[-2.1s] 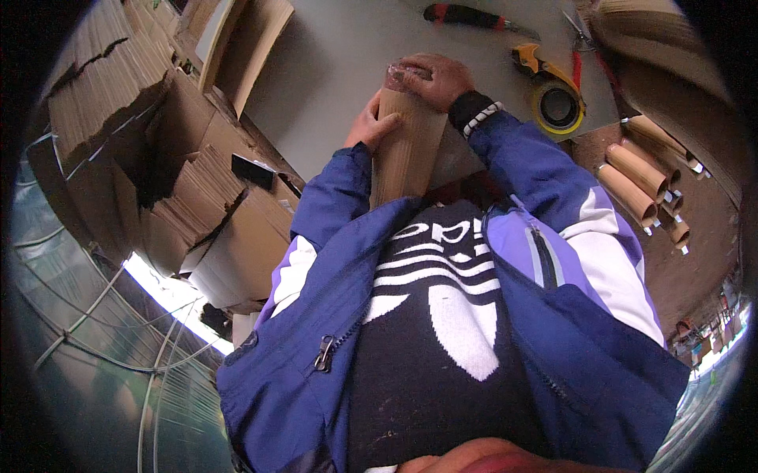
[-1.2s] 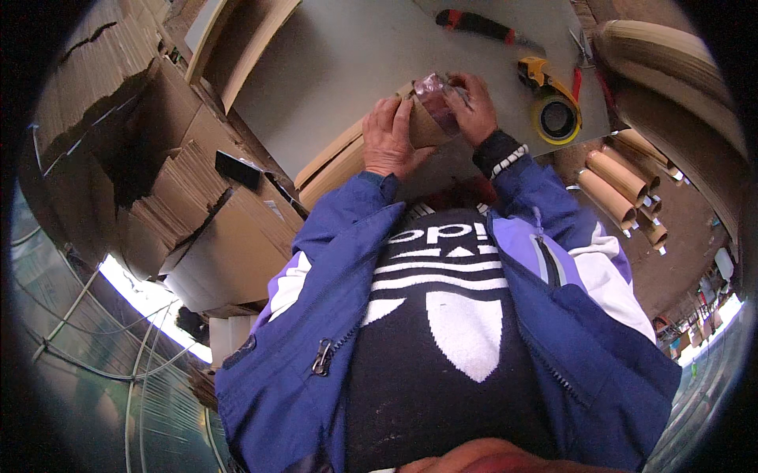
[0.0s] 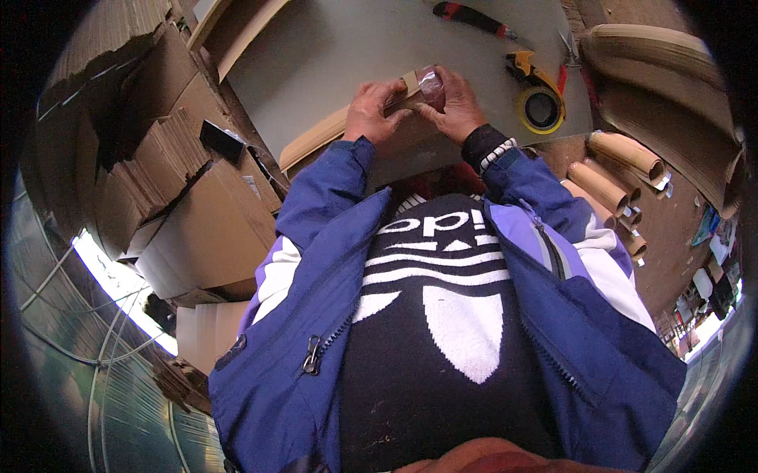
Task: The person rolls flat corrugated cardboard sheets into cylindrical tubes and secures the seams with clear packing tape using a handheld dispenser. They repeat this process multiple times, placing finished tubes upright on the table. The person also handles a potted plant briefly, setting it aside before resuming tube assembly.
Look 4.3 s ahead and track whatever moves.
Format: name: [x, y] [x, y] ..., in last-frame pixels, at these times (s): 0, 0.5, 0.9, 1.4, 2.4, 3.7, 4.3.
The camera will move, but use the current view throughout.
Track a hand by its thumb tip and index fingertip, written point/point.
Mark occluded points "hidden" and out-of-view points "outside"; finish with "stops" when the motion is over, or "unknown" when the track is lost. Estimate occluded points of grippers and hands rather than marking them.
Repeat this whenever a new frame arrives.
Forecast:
potted plant wrapped in a cardboard tube: [367, 130] [393, 135] [391, 136] [386, 136] [376, 133] [368, 142] [364, 139]
yellow tape dispenser: [537, 95] [537, 95] [537, 95] [537, 95] [537, 95] [517, 95] [417, 113]
left hand: [406, 112]/[404, 85] [394, 90]/[392, 86] [394, 90]/[392, 86] [388, 96]/[392, 89] [406, 128]/[411, 96] [411, 130]/[418, 110] [416, 125]/[420, 107]
right hand: [416, 107]/[435, 67] [410, 105]/[439, 71] [413, 101]/[443, 74] [417, 94]/[448, 80] [446, 70]/[444, 67] [529, 98]/[538, 76] [440, 111]/[435, 72]

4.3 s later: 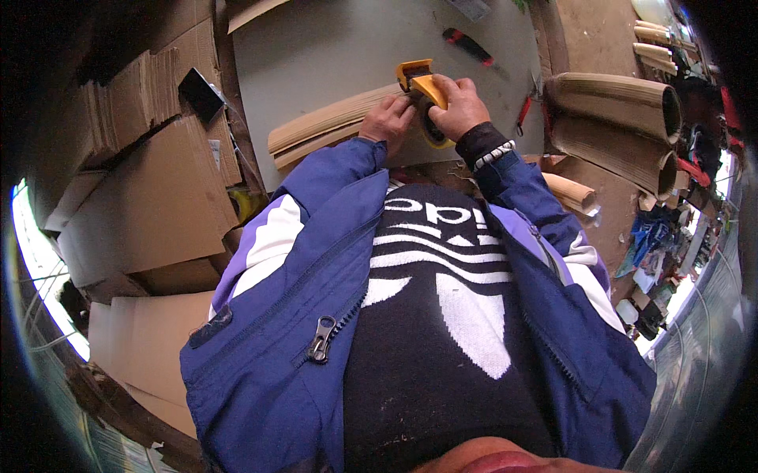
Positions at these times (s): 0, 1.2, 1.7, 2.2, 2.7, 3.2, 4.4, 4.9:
potted plant wrapped in a cardboard tube: [353, 123] [352, 124] [349, 123] [350, 121] [363, 119] [378, 124] [392, 125] [382, 123]
yellow tape dispenser: [426, 101] [428, 98] [432, 97] [431, 97] [447, 177] [441, 156] [429, 151] [487, 113]
left hand: [405, 121]/[414, 105] [410, 116]/[413, 106] [410, 111]/[417, 94] [410, 115]/[415, 92] [405, 118]/[412, 84] [406, 95]/[401, 80] [425, 90]/[412, 78] [409, 76]/[407, 72]
right hand: [437, 108]/[440, 77] [429, 94]/[440, 78] [431, 93]/[442, 75] [441, 104]/[449, 72] [450, 199]/[457, 161] [438, 177]/[443, 148] [433, 160]/[434, 151] [486, 118]/[501, 108]

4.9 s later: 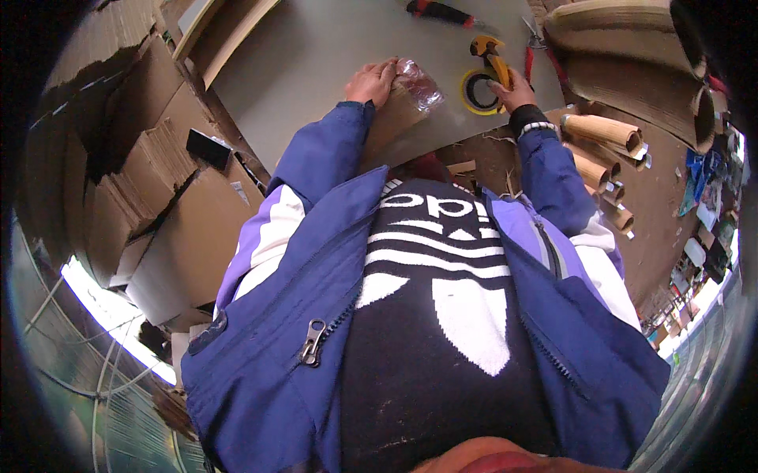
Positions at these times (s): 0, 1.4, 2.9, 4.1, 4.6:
potted plant wrapped in a cardboard tube: [381, 121] [358, 82] outside outside outside
left hand: [390, 66]/[389, 59] [318, 101]/[341, 99] outside outside outside
right hand: [489, 82]/[504, 66] [433, 113]/[450, 64] [508, 7]/outside outside/[543, 7] [497, 7]/[535, 6]

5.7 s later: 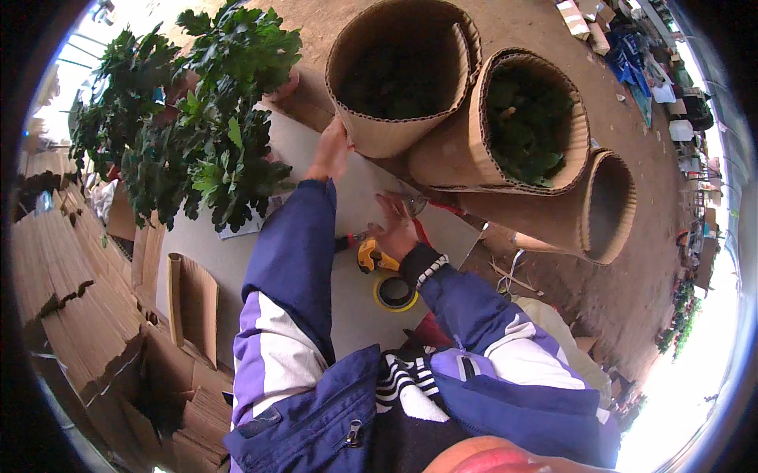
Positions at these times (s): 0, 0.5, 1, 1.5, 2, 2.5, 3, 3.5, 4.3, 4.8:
potted plant wrapped in a cardboard tube: [397, 101] [399, 95] [320, 134] [275, 373] [311, 378] [303, 372] [295, 376] [308, 383] [331, 388] [335, 388]
left hand: [344, 119]/[357, 112] [385, 126]/[377, 86] [249, 149]/[232, 139] [226, 446]/[229, 440] [287, 423]/[291, 419] [324, 358]/[284, 340] [324, 352]/[283, 335] [339, 370]/[295, 349] [365, 366]/[321, 357] [367, 353]/[329, 339]
right hand: [370, 229]/[378, 196] [394, 250]/[395, 231] [403, 268]/[399, 253] [337, 279]/[331, 289] [325, 322]/[317, 303] [314, 310]/[311, 296] [290, 314]/[288, 307] [324, 325]/[319, 315] [333, 330]/[331, 324] [334, 333]/[334, 327]

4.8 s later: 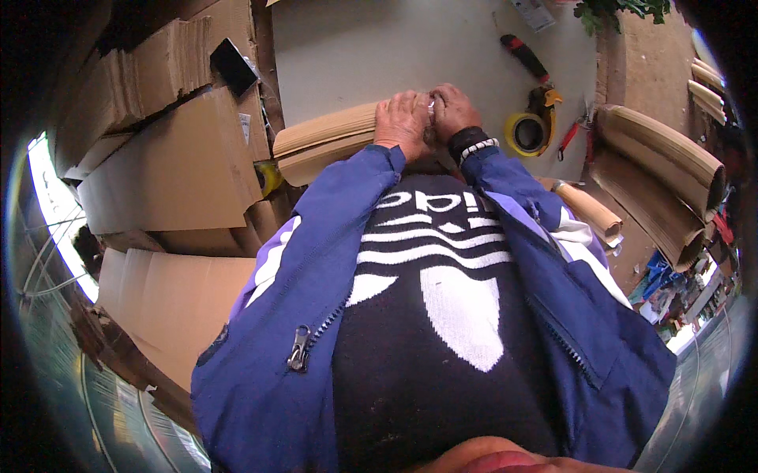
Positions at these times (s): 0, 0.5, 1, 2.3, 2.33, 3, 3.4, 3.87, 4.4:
potted plant wrapped in a cardboard tube: [359, 137] [367, 125] [385, 104] [389, 106] [389, 104] [522, 119] [510, 134] [505, 135] [495, 140]
yellow tape dispenser: [533, 123] [533, 123] [533, 123] [534, 118] [536, 118] [615, 135] [589, 141] [592, 160] [571, 179]
left hand: [430, 142]/[427, 95] [416, 136]/[409, 82] [433, 114]/[421, 61] [302, 141]/[304, 126] [302, 135]/[304, 124] [502, 138]/[538, 108] [516, 188]/[555, 177] [570, 117]/[557, 148] [417, 148]/[412, 165]
right hand: [437, 96]/[435, 94] [450, 93]/[441, 95] [466, 107]/[483, 72] [541, 126]/[550, 120] [542, 125]/[551, 120] [612, 144]/[616, 111] [587, 165]/[599, 114] [592, 193]/[611, 137] [588, 201]/[577, 146]

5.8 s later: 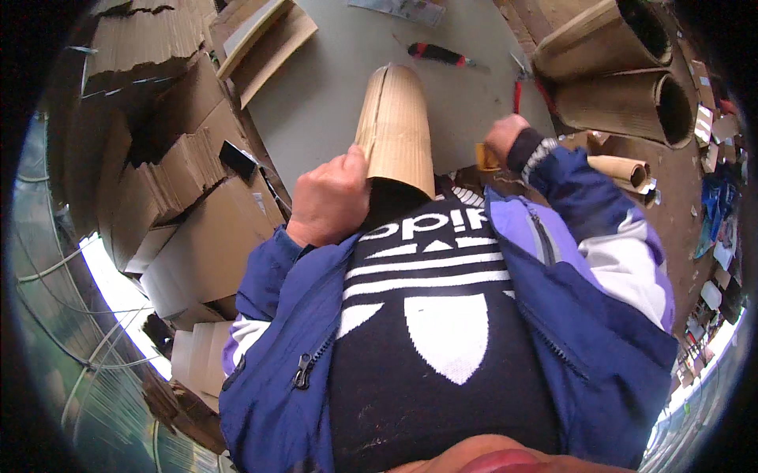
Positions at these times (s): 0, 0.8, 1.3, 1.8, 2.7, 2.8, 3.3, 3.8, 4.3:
potted plant wrapped in a cardboard tube: [394, 130] [337, 129] [316, 148] [355, 135] [365, 137] [366, 139] [363, 146] [330, 132] [313, 108]
yellow tape dispenser: [489, 156] [478, 99] stops
curled corrugated cardboard sheet: [268, 50] [268, 50] [268, 50] [268, 50] [266, 57] [269, 55] [284, 84] stops
left hand: [361, 175]/[358, 150] [287, 164]/[285, 155] [257, 188]/[262, 180] [298, 160]/[301, 155] [296, 67]/[296, 48] [301, 69]/[309, 56] [343, 134]/[347, 121] [355, 119]/[345, 93] [380, 128]/[382, 126]
right hand: [500, 153]/[491, 144] [424, 164]/[407, 148] [354, 105]/[348, 72] [383, 87]/[400, 69] [396, 124]/[418, 91] [398, 134]/[418, 95] [402, 148]/[411, 98] [369, 88]/[398, 63] [361, 80]/[337, 50]

